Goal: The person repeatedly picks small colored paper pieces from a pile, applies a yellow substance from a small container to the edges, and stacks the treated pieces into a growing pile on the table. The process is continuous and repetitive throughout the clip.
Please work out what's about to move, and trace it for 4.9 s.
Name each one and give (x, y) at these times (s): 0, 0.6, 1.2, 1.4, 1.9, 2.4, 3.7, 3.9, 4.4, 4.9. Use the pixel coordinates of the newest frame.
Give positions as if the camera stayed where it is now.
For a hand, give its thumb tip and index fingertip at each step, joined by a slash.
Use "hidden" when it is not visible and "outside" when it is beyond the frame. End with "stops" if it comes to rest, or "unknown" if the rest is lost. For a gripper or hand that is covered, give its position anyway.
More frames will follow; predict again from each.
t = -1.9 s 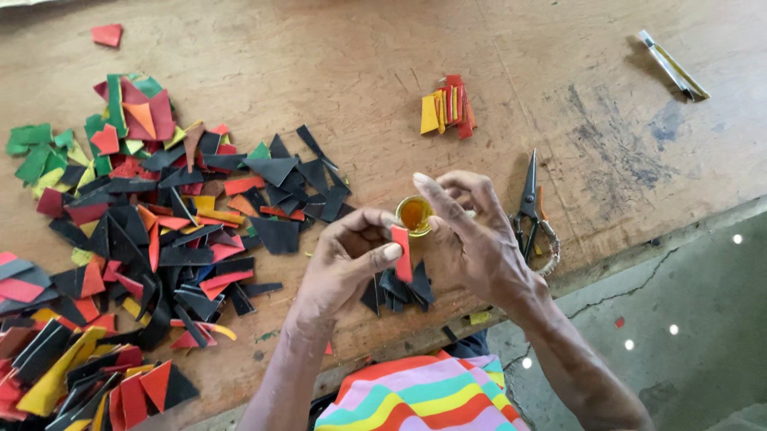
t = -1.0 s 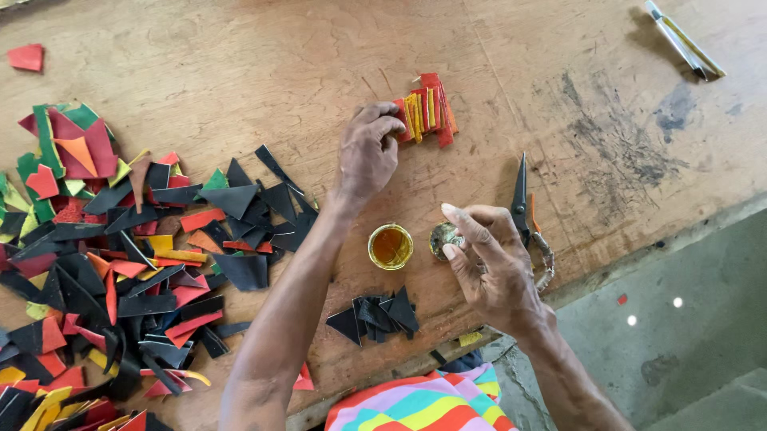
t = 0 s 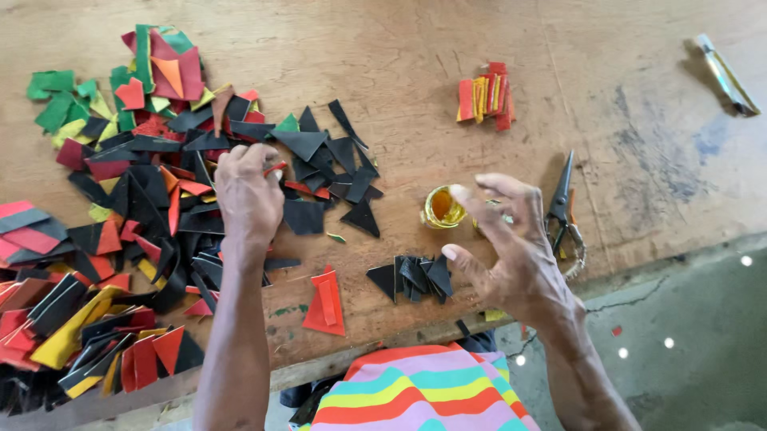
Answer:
red rectangular piece: (273, 169) (357, 209) (390, 224) (394, 229) (401, 242) (406, 229) (399, 245) (400, 246) (397, 231) (418, 164)
left hand: (272, 169)/(273, 157) (351, 217)/(349, 198) (379, 233)/(379, 209) (380, 235)/(384, 211) (389, 248)/(397, 222) (399, 236)/(384, 211) (394, 252)/(399, 218) (396, 254)/(399, 220) (393, 242)/(398, 208) (417, 176)/(419, 166)
right hand: (446, 255)/(456, 194) (445, 242)/(442, 212) (460, 260)/(455, 221) (470, 245)/(481, 213) (419, 308)/(413, 226) (414, 273)/(449, 205) (421, 280)/(415, 239) (431, 276)/(434, 225) (434, 289)/(413, 266) (495, 227)/(519, 177)

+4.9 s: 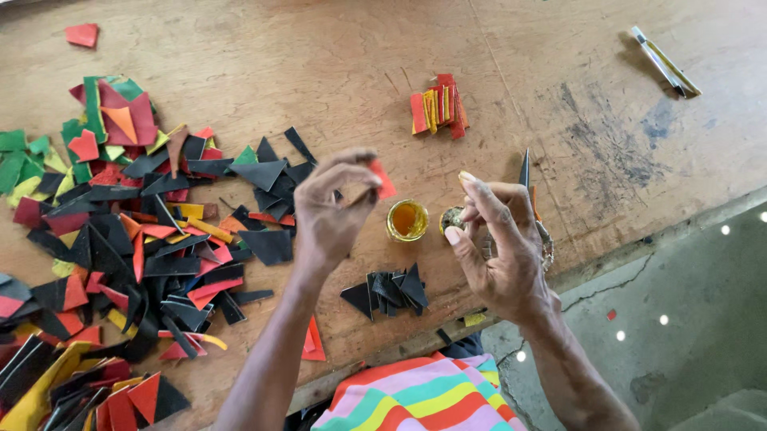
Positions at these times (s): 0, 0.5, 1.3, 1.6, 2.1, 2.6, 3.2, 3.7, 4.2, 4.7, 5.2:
red rectangular piece: (381, 178) (417, 110) (415, 118) stops
narrow red strip: (271, 219) (271, 219) (271, 219) (277, 219) (286, 220) (256, 213) (315, 238) (333, 262) (160, 237) hidden hidden
heap of mixed colored scraps: (149, 243) (149, 243) (149, 243) (149, 243) (149, 243) (149, 243) (149, 243) (149, 243) (149, 243) (153, 246) (174, 240)
left hand: (379, 190)/(378, 180) (409, 123)/(415, 110) (390, 123)/(394, 103) (290, 172)/(296, 146) (270, 224)/(273, 215) (238, 229)/(232, 216) (312, 252)/(306, 227) (328, 273)/(330, 254) (169, 240)/(132, 210) (213, 270)/(162, 246) (245, 250)/(196, 231)
right hand: (456, 231)/(468, 180) (486, 198)/(500, 150) (474, 214)/(486, 168) (453, 241)/(461, 197) (414, 270)/(415, 220) (417, 266)/(416, 227) (416, 260)/(412, 229) (426, 271)/(423, 243) (425, 268)/(422, 240) (412, 271)/(404, 239) (411, 274)/(399, 242)

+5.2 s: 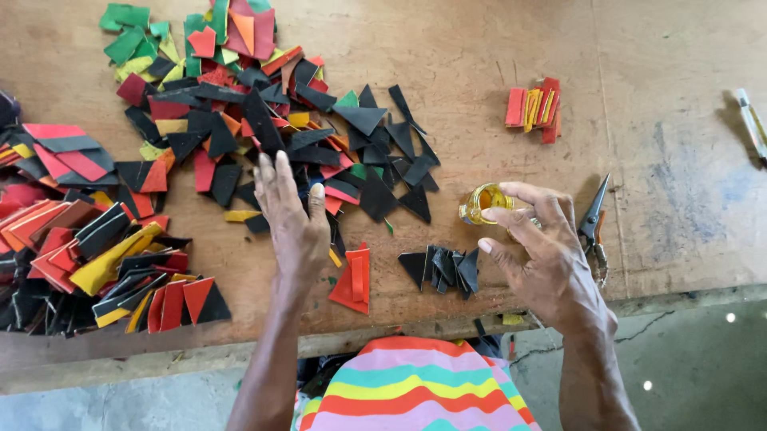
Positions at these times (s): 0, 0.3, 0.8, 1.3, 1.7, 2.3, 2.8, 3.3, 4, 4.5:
pointed red piece: hidden hidden hidden hidden (399, 206) (407, 182) (419, 194) (446, 223) (444, 221) (442, 214)
heap of mixed colored scraps: (270, 150) (279, 154) (279, 154) (299, 158) (316, 158) (314, 149) stops
left hand: (319, 182)/(278, 150) (247, 170)/(221, 150) (261, 145)/(181, 111) (303, 139)/(292, 132) (380, 227)/(378, 156) (399, 189)/(393, 171) (413, 199)/(402, 176) (436, 230)/(439, 198) (433, 223)/(437, 196) (433, 219)/(438, 190)
right hand: (486, 248)/(487, 214) (489, 245)/(494, 211) (471, 243)/(471, 207) (468, 239)/(466, 208) (494, 241)/(498, 205) (495, 247)/(508, 207) (491, 251)/(505, 207) (461, 279)/(481, 213) (457, 278)/(469, 219) (463, 264)/(470, 216)

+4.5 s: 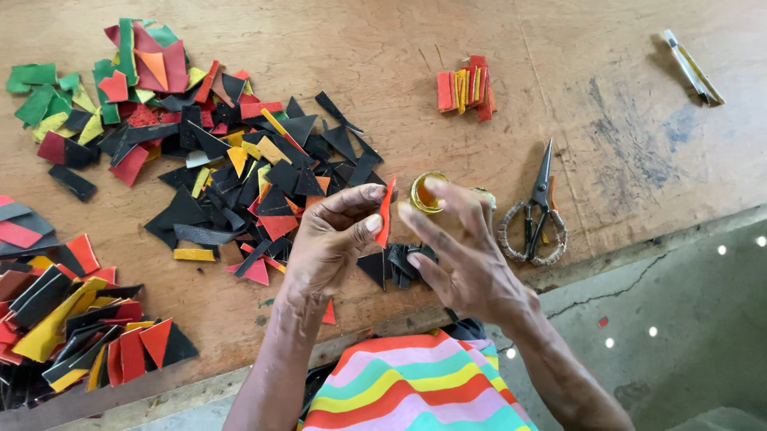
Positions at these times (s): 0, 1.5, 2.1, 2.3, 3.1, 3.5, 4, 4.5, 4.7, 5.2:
pointed red piece: (385, 215) (376, 214) (388, 227) (386, 226) (383, 212) (388, 210) (433, 94) (437, 85) stops
left hand: (375, 222)/(377, 193) (366, 220)/(366, 196) (376, 231)/(382, 205) (373, 230)/(378, 204) (372, 217)/(374, 190) (385, 215)/(382, 185) (432, 97)/(440, 86) (428, 93)/(442, 81) (426, 97)/(440, 73) (305, 191)/(306, 163)
right hand: (413, 261)/(403, 214) (451, 232)/(446, 199) (428, 246)/(410, 188) (418, 271)/(396, 228) (425, 279)/(384, 264) (448, 212)/(451, 161) (478, 233)/(487, 190) (481, 224)/(490, 180) (480, 224)/(490, 183) (450, 238)/(456, 194)

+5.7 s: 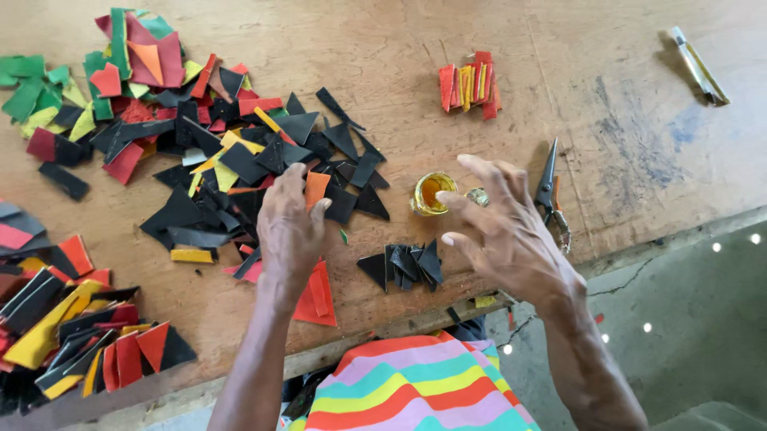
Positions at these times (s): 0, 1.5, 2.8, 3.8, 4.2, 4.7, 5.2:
orange piece: (316, 189) (399, 224) (440, 99) (439, 90) stops
reddish-brown strip: hidden hidden hidden hidden (304, 169) (313, 178) (285, 170)
left hand: (327, 203)/(299, 162) (385, 233)/(388, 202) (427, 110)/(434, 102) (334, 157)/(337, 130) (299, 197)/(285, 177) (303, 187)/(297, 180) (286, 183)/(282, 168)
right hand: (447, 242)/(445, 202) (421, 288)/(416, 218) (502, 228)/(544, 177) (472, 235)/(494, 184) (446, 247)/(452, 194) (441, 231)/(442, 190) (446, 230)/(449, 198)

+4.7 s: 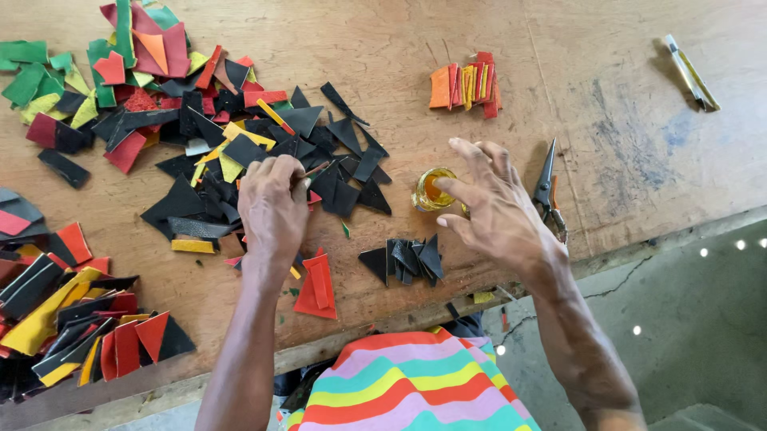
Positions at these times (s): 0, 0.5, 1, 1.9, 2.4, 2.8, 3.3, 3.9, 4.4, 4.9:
reddish-brown strip: (314, 171) (286, 162) (369, 206) (387, 215) (391, 222) (362, 231) (367, 236) (382, 219) (383, 215) (378, 202)
left hand: (304, 180)/(298, 173) (287, 175)/(283, 160) (358, 219)/(358, 192) (371, 225)/(375, 202) (377, 231)/(381, 203) (364, 238)/(369, 209) (358, 227)/(360, 214) (371, 213)/(374, 194) (372, 211)/(377, 195) (367, 201)/(372, 185)
right hand: (440, 225)/(441, 185) (446, 224)/(449, 192) (423, 267)/(426, 197) (412, 259)/(396, 228) (415, 231)/(396, 206) (452, 233)/(437, 190) (451, 236)/(446, 198) (417, 278)/(412, 200) (407, 274)/(394, 222) (415, 248)/(397, 221)

